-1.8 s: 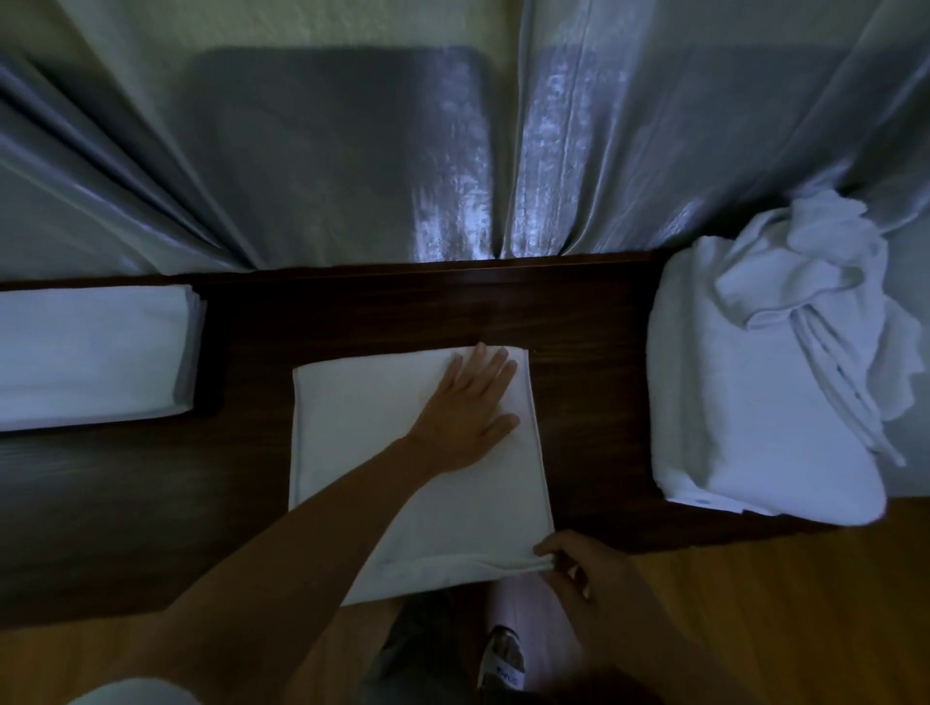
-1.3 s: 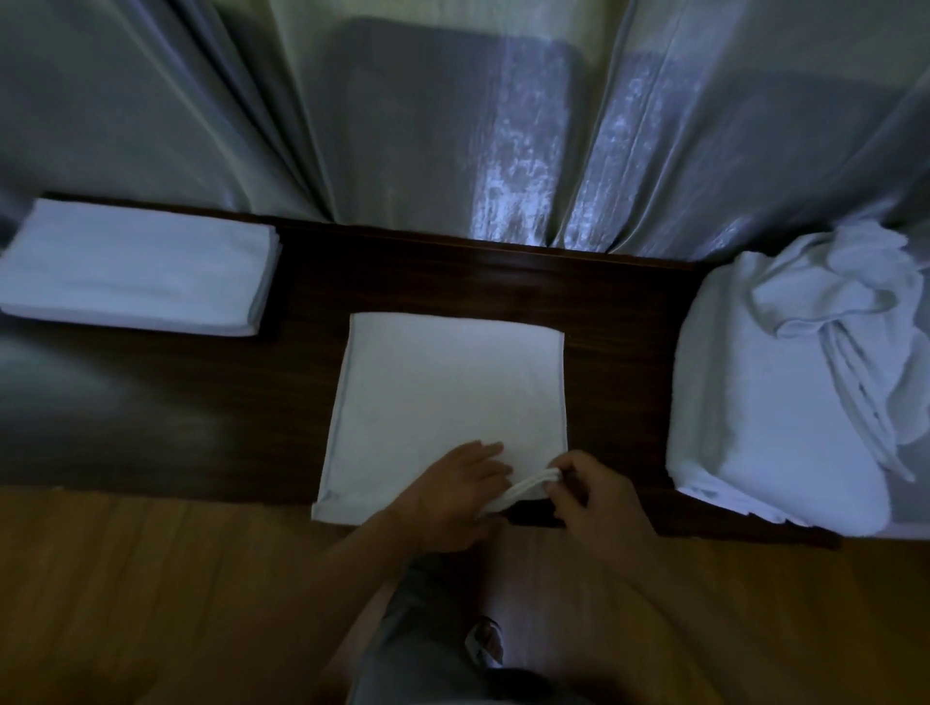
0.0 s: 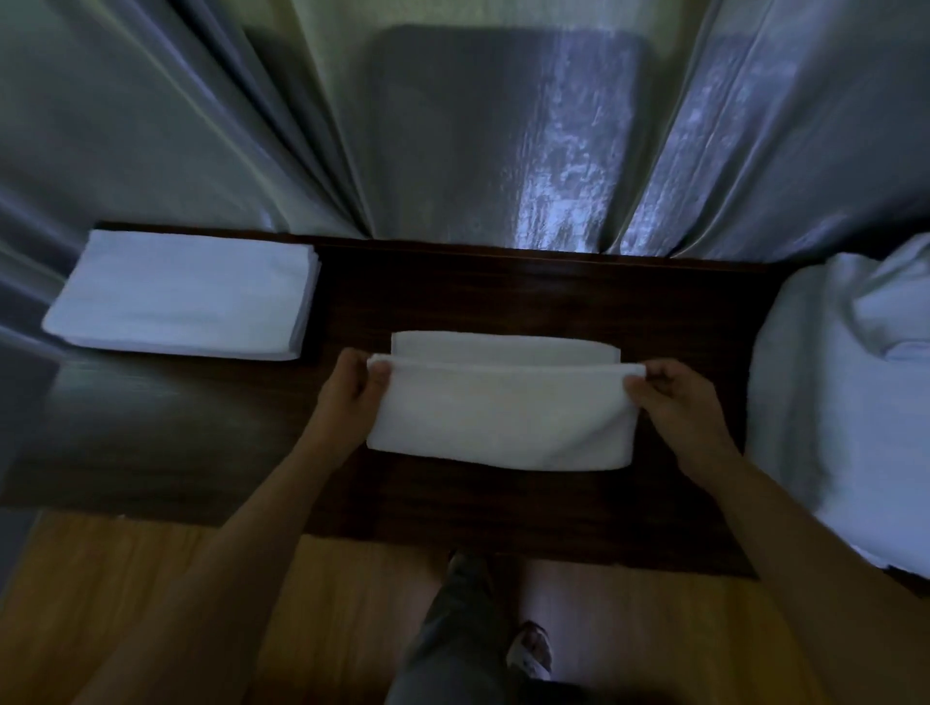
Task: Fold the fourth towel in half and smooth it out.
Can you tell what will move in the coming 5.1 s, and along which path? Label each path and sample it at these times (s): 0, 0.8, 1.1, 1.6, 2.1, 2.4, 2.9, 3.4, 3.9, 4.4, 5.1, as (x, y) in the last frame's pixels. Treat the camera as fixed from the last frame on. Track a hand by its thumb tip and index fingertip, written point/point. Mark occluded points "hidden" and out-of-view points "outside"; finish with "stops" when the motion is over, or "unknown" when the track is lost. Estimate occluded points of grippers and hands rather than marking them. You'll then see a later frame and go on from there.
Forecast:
white hand towel: (504, 411) (503, 389) (504, 386) (502, 387) (501, 389) (501, 390) (502, 335) (321, 112) hidden outside (10, 217)
left hand: (384, 362)/(380, 375) (395, 327)/(389, 336) (394, 325)/(380, 332) (493, 404)/(473, 344) (413, 339)/(406, 316) (412, 339)/(402, 327) (352, 325)/(332, 304) outside unknown
right hand: (628, 376)/(629, 371) (612, 338)/(612, 341) (621, 341)/(630, 337) (530, 397)/(540, 346) (590, 356)/(603, 330) (592, 357)/(606, 352) (656, 324)/(669, 313) outside unknown

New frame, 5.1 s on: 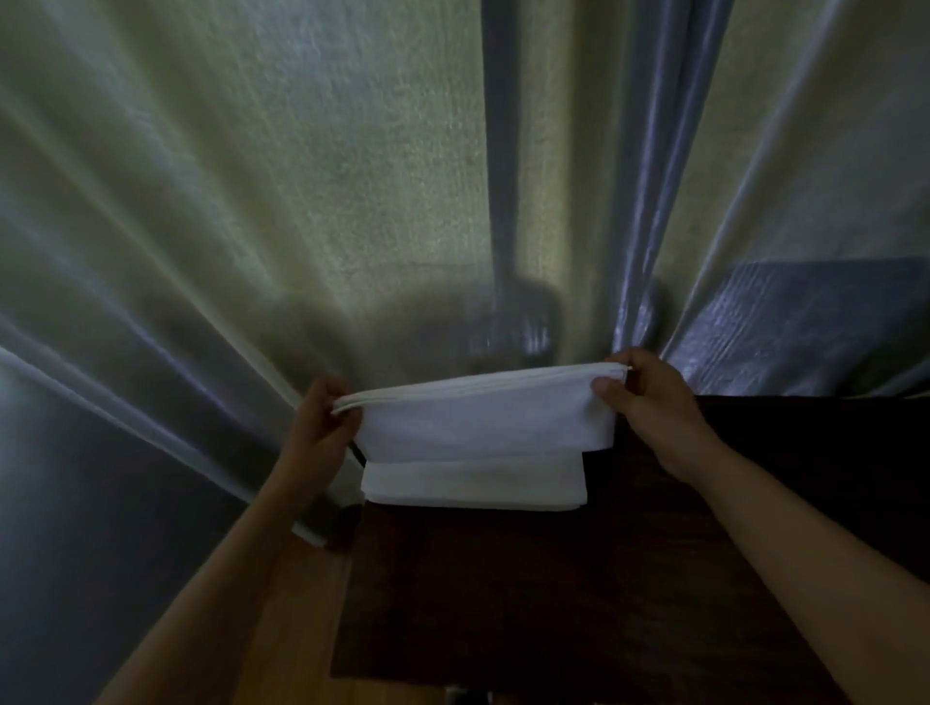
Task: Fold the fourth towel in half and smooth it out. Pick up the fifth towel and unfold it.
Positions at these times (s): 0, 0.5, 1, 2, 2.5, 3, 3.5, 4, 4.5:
white hand towel: (484, 417) (468, 439) (471, 444) stops
left hand: (356, 411)/(354, 409) (384, 397)/(374, 386) (391, 419)/(380, 444) (466, 465)/(443, 404) (473, 458)/(448, 394) (594, 407)/(589, 375) outside outside outside
right hand: (598, 380)/(603, 379) (551, 399)/(561, 394) (549, 430)/(558, 450) (500, 461)/(519, 411) (495, 447)/(514, 399) (626, 424)/(641, 396) outside outside outside

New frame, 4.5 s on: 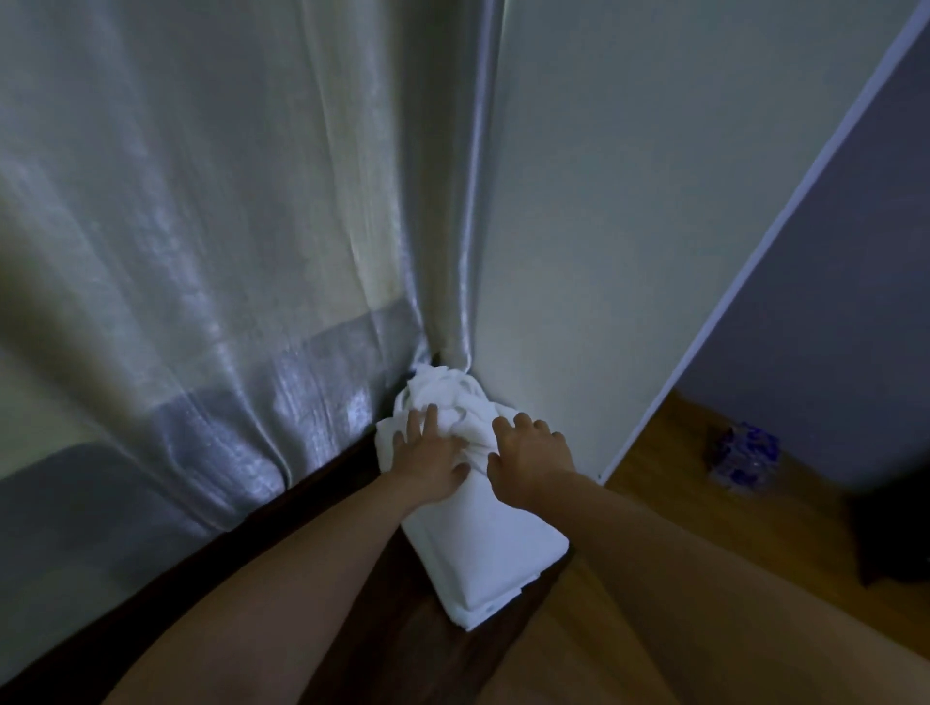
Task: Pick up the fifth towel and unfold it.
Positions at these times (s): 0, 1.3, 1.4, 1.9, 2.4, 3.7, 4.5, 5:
white hand towel: (453, 411) (334, 380) (287, 406) outside outside outside outside outside
left hand: (466, 462)/(459, 415) (328, 170)/(253, 152) (198, 151)/(173, 213) outside unknown
right hand: (493, 455)/(502, 436) (288, 241)/(267, 217) (200, 281)/(243, 252) outside unknown

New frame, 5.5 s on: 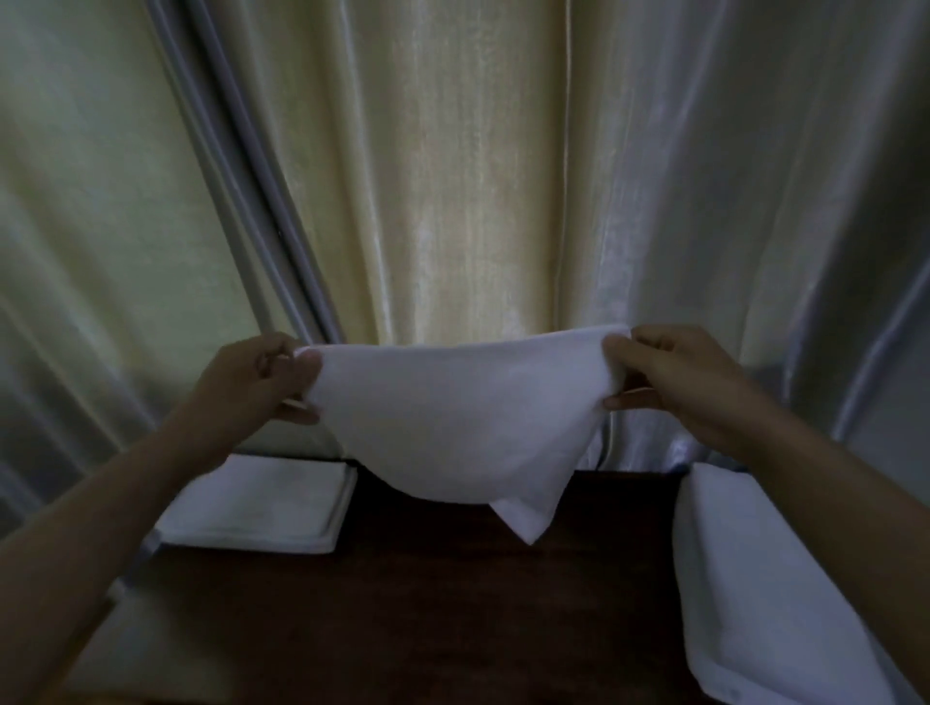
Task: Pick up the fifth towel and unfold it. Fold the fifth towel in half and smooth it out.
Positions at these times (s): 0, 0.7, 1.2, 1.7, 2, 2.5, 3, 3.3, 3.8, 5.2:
white hand towel: (465, 424) (467, 640) (462, 608) (462, 608) (461, 592) (466, 588) (467, 591) (468, 593) (470, 589) (458, 553)
left hand: (315, 358)/(311, 383) (345, 576)/(322, 611) (404, 519)/(399, 531) (418, 516)/(413, 524) (414, 506)/(413, 515) (410, 498)/(409, 503) (410, 499)/(406, 504) (420, 503)/(415, 508) (421, 509)/(417, 511) (441, 494)/(436, 493)
right hand: (606, 341)/(597, 363) (574, 583)/(572, 615) (543, 529)/(540, 531) (522, 527)/(524, 533) (528, 512)/(524, 510) (542, 506)/(541, 507) (538, 510)/(542, 517) (530, 513)/(535, 519) (527, 505)/(526, 503) (487, 487)/(479, 474)

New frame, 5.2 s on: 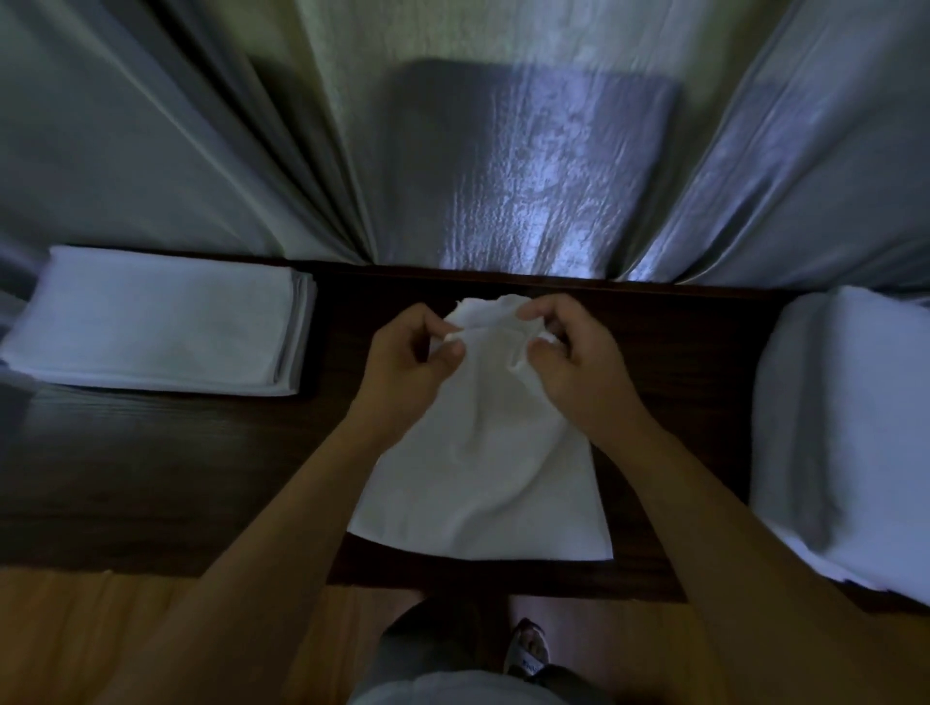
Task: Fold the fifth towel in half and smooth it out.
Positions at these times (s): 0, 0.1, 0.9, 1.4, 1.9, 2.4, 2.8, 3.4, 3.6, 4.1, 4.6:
white hand towel: (487, 443) (483, 444) (472, 445) (476, 446) (470, 431) (467, 392) (470, 374) (548, 197) (555, 243) (512, 514) (508, 507)
left hand: (455, 347)/(446, 348) (457, 357)/(447, 355) (445, 369)/(444, 363) (455, 364)/(441, 356) (419, 343)/(423, 336) (268, 298)/(274, 296) (287, 281)/(286, 273) (253, 31)/(244, 26) (286, 125)/(283, 120) (345, 591)/(359, 586) (353, 579)/(355, 574)
right hand: (536, 340)/(523, 320) (504, 332)/(500, 303) (468, 347)/(455, 337) (467, 350)/(455, 335) (503, 331)/(480, 303) (618, 314)/(638, 281) (657, 314)/(667, 307) (864, 81)/(863, 59) (839, 167)/(852, 152) (652, 605)/(640, 589) (643, 578)/(637, 569)

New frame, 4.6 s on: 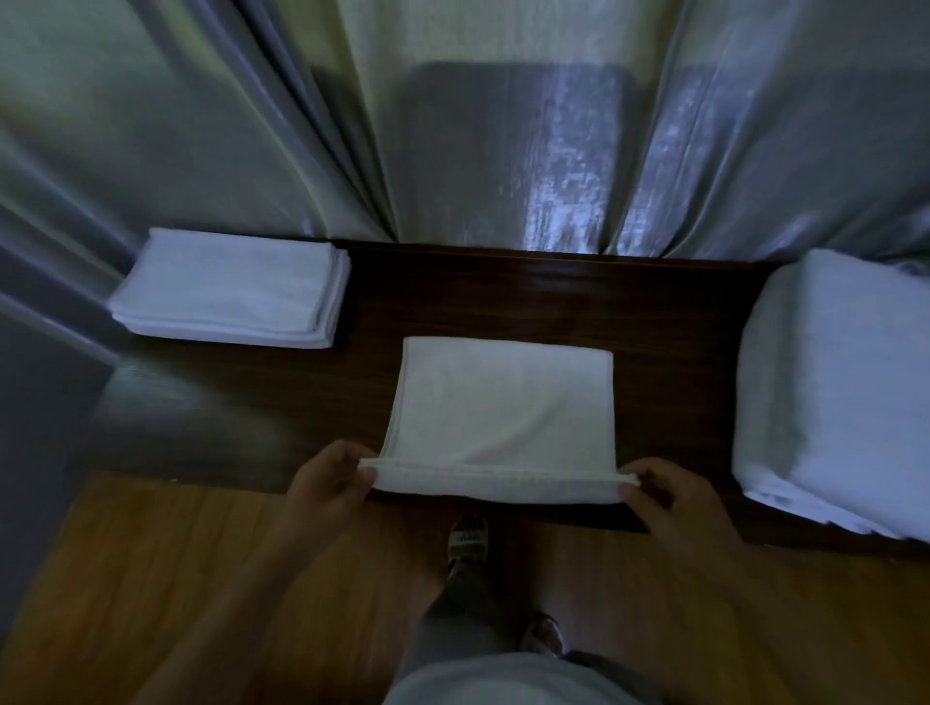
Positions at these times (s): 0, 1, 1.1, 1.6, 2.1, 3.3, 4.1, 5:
white hand towel: (503, 422) (502, 362) (507, 312) (513, 274) (505, 424) (504, 373) (500, 378) (497, 379)
left hand: (372, 474)/(374, 469) (368, 327)/(365, 328) (363, 261)/(361, 258) (351, 247)/(355, 240) (384, 498)/(402, 486) (410, 390)/(405, 393) (494, 386)/(488, 338) (430, 343)/(424, 316)
right hand: (622, 488)/(616, 478) (654, 343)/(650, 339) (672, 277)/(671, 271) (702, 281)/(701, 266) (624, 538)/(606, 521) (591, 396)/(594, 404) (506, 384)/(512, 341) (568, 354)/(574, 325)

